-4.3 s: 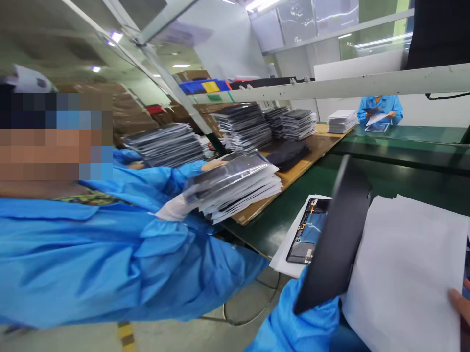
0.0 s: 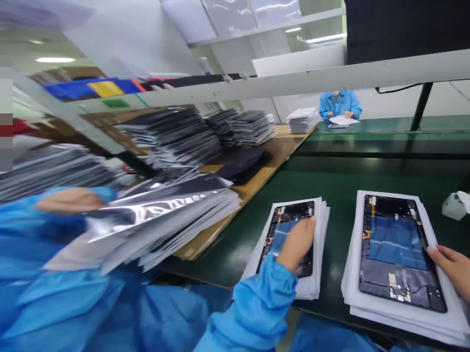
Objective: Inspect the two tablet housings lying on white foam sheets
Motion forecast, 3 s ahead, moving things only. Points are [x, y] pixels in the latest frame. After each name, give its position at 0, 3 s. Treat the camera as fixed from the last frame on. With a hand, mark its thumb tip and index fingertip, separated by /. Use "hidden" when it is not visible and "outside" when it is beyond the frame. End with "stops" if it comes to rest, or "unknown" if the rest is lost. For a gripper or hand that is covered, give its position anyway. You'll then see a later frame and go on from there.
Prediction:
left hand: [316, 219]/[316, 230] [270, 233]/[268, 242]

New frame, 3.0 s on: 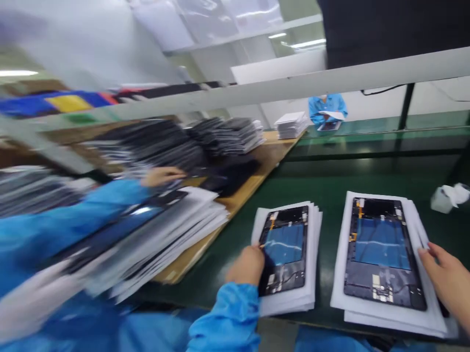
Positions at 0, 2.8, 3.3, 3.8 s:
black tablet housing: [382, 249] [283, 246] [273, 249] [273, 249]
black tablet housing: hidden hidden [390, 258] [417, 274]
white foam sheet: hidden hidden [390, 269] [406, 288]
left hand: [259, 245]/[258, 254] [268, 238]/[262, 239] [358, 239]/[354, 252] [367, 243]/[369, 250]

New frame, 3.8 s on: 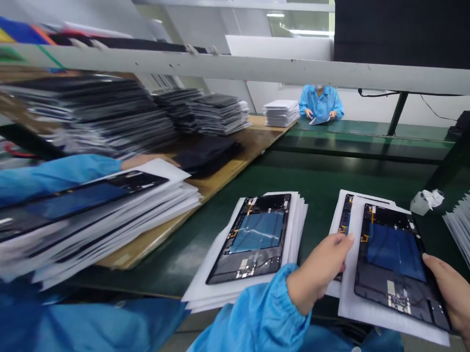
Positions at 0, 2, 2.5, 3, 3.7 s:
black tablet housing: [397, 262] hidden [260, 242] [257, 233] [259, 240]
black tablet housing: [345, 220] hidden [365, 244] [367, 241] [372, 237]
white foam sheet: [389, 269] [351, 261] [262, 246] stops
white foam sheet: hidden hidden [364, 251] [367, 248] [371, 245]
right hand: [419, 254]/[417, 258] [375, 270]/[373, 271] [376, 263]/[374, 266] unknown

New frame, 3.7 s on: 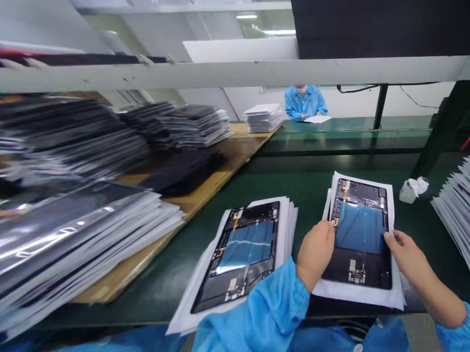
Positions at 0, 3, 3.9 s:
black tablet housing: [360, 232] [245, 248] [245, 248]
white foam sheet: [361, 240] [239, 258] [239, 258]
left hand: [332, 224]/[332, 234] [313, 227]/[313, 239] [336, 234]/[333, 239]

